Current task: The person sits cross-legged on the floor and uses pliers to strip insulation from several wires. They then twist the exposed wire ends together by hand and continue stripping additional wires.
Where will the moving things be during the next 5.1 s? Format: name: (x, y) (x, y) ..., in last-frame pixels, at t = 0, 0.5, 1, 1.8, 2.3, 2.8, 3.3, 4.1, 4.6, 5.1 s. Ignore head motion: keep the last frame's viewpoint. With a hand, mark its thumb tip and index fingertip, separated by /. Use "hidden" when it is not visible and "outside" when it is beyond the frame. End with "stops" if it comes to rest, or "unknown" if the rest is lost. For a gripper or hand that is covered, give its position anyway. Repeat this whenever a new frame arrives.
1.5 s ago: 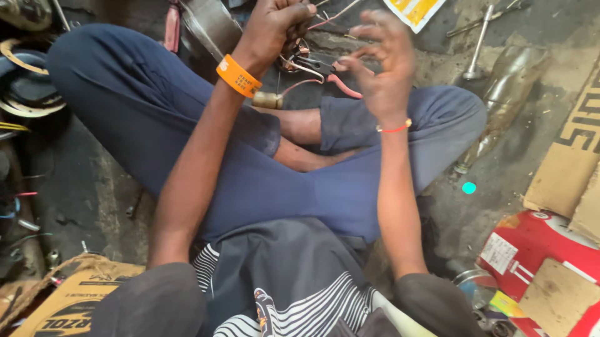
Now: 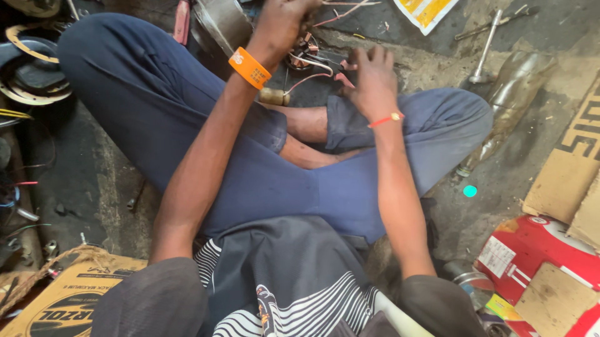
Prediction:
red-handled pliers: (343, 70) (392, 32) (359, 35) (389, 30) (371, 55) (362, 64) (363, 65) (358, 61) stops
white twin wire: hidden (301, 51) (304, 58) (349, 46) (315, 70) (314, 70) (326, 59) stops
right hand: (339, 86)/(354, 55) (378, 35)/(378, 30) (352, 52)/(357, 15) (410, 14)/(399, 22) (371, 60)/(373, 55) (363, 86)/(366, 57) (359, 39)/(353, 44) (350, 34)/(356, 42) (355, 39)/(356, 34) (355, 37)/(356, 32)

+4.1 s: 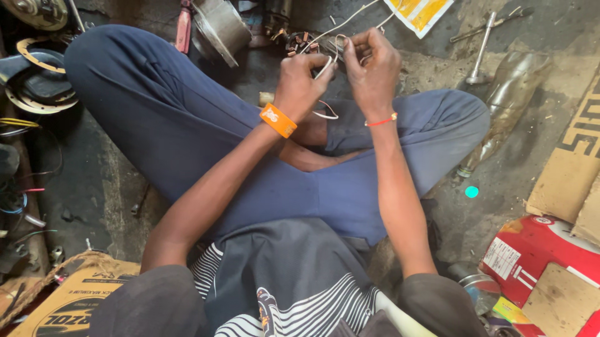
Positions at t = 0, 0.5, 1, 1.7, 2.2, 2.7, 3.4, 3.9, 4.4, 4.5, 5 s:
red-handled pliers: (360, 64) (360, 64) (360, 64) (355, 67) (358, 60) (358, 57) (334, 54) (340, 47) (331, 50) stops
white twin wire: (325, 67) (320, 63) (323, 64) (300, 39) (300, 36) (291, 29) (304, 38) (291, 96) (299, 98) stops
left hand: (334, 62)/(331, 65) (329, 57)/(326, 57) (332, 60)/(329, 57) (310, 32)/(304, 26) (308, 31)/(315, 28) (305, 23)/(308, 21) (319, 37)/(320, 33) (317, 40)/(314, 30) (319, 38)/(317, 37) (320, 37)/(316, 38) (322, 43)/(317, 41)
right hand: (348, 39)/(353, 47) (353, 44)/(354, 39) (353, 42)/(354, 37) (352, 80)/(371, 59) (355, 67)/(373, 64) (355, 67)/(350, 48) (330, 67)/(327, 36) (336, 58)/(337, 28) (329, 62)/(332, 26) (328, 61)/(331, 26) (327, 65)/(326, 29)

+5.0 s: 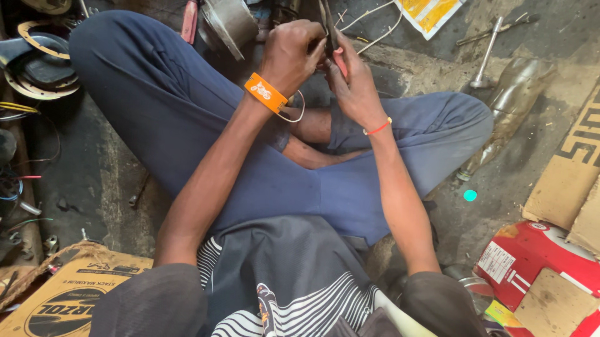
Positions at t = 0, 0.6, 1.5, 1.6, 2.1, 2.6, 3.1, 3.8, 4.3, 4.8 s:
red-handled pliers: (335, 49) (358, 46) (351, 47) (350, 47) (347, 50) (350, 47) (348, 39) (345, 52) (426, 35) (373, 40)
white twin wire: (301, 95) (325, 79) (316, 93) (305, 94) (292, 97) (302, 90) (317, 87) (325, 48) (306, 74) (307, 75)
left hand: (328, 41)/(323, 38) (334, 20)/(341, 34) (341, 44)/(333, 29) (342, 44)/(331, 30) (341, 42)/(317, 37) (343, 39)/(307, 34) (342, 27)/(308, 36) (344, 44)/(325, 51) (325, 63)/(309, 77) (320, 50)/(315, 68)
right hand: (332, 63)/(333, 26) (352, 46)/(357, 16) (344, 63)/(347, 26) (344, 61)/(345, 24) (338, 61)/(342, 27) (343, 60)/(351, 26) (342, 50)/(354, 21) (347, 46)/(351, 35) (413, 25)/(412, 25) (364, 52)/(370, 27)

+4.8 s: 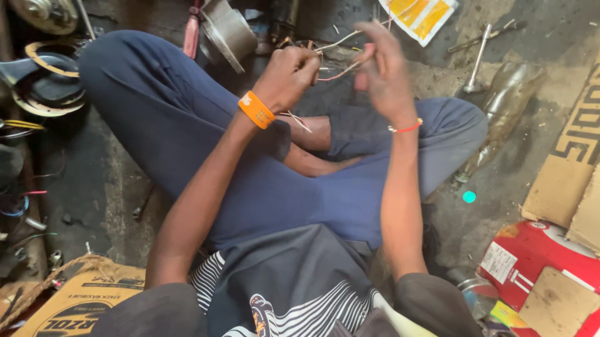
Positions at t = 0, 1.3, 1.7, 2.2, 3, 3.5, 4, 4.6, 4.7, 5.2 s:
white twin wire: (305, 84) (290, 53) (281, 75) (281, 75) (281, 75) (289, 64) (306, 84) (292, 70) (292, 70) (295, 99)
left hand: (317, 60)/(312, 77) (285, 39)/(278, 38) (198, 56)/(145, 8) (171, 112)/(93, 54) (215, 126)/(209, 112) (335, 90)/(328, 88) (338, 88)/(340, 82) (352, 84)/(352, 88) (351, 82)/(352, 87) (349, 67)/(347, 85)
right hand: (360, 61)/(365, 37) (370, 84)/(363, 88) (449, 102)/(489, 89) (440, 161)/(462, 144) (431, 173)/(434, 174) (343, 105)/(344, 89) (386, 79)/(378, 79) (403, 61)/(394, 95) (418, 54)/(401, 92) (371, 81)/(374, 68)

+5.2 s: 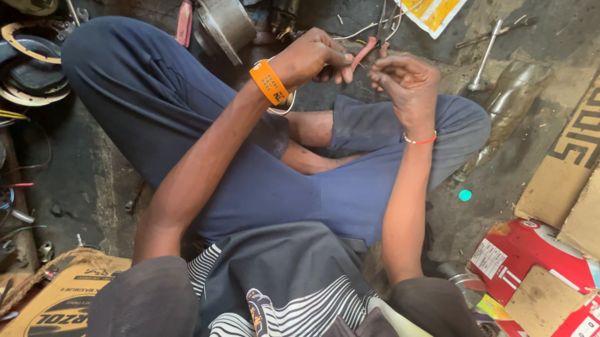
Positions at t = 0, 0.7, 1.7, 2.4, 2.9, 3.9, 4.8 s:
white twin wire: (294, 90) (295, 86) (300, 80) (299, 82) (280, 54) (292, 88) (293, 91)
left hand: (351, 58)/(348, 77) (350, 53)/(346, 74) (350, 48)/(346, 72) (350, 49)/(346, 72) (360, 61)/(362, 53) (352, 51)/(344, 72) (346, 50)/(339, 65)
right hand: (373, 74)/(377, 61) (391, 62)/(391, 65) (378, 68)/(383, 62) (397, 61)/(397, 63) (416, 47)/(406, 77) (376, 62)/(379, 59) (358, 86)/(391, 40)

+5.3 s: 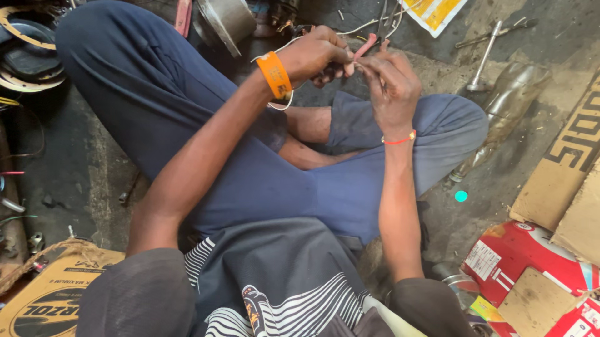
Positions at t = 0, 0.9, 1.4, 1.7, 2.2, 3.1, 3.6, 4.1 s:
red-handled pliers: (379, 37) (379, 37) (385, 44) (347, 58) (349, 48) (374, 44) (398, 36) (427, 37)
white twin wire: (291, 86) (290, 72) (289, 62) (314, 19) (263, 49) (325, 37) (326, 38) (282, 20)
left hand: (350, 58)/(346, 74) (332, 20)/(333, 24) outside outside (338, 20)/(332, 20) (332, 36)/(333, 36) (335, 34)/(329, 41) (286, 16)/(288, 16)
right hand: (365, 68)/(367, 61) (364, 55)/(399, 52) (380, 64)/(375, 50) (346, 75)/(340, 60) (339, 62)/(334, 46) (353, 45)/(357, 52) (386, 36)/(380, 37) (415, 32)/(410, 32)

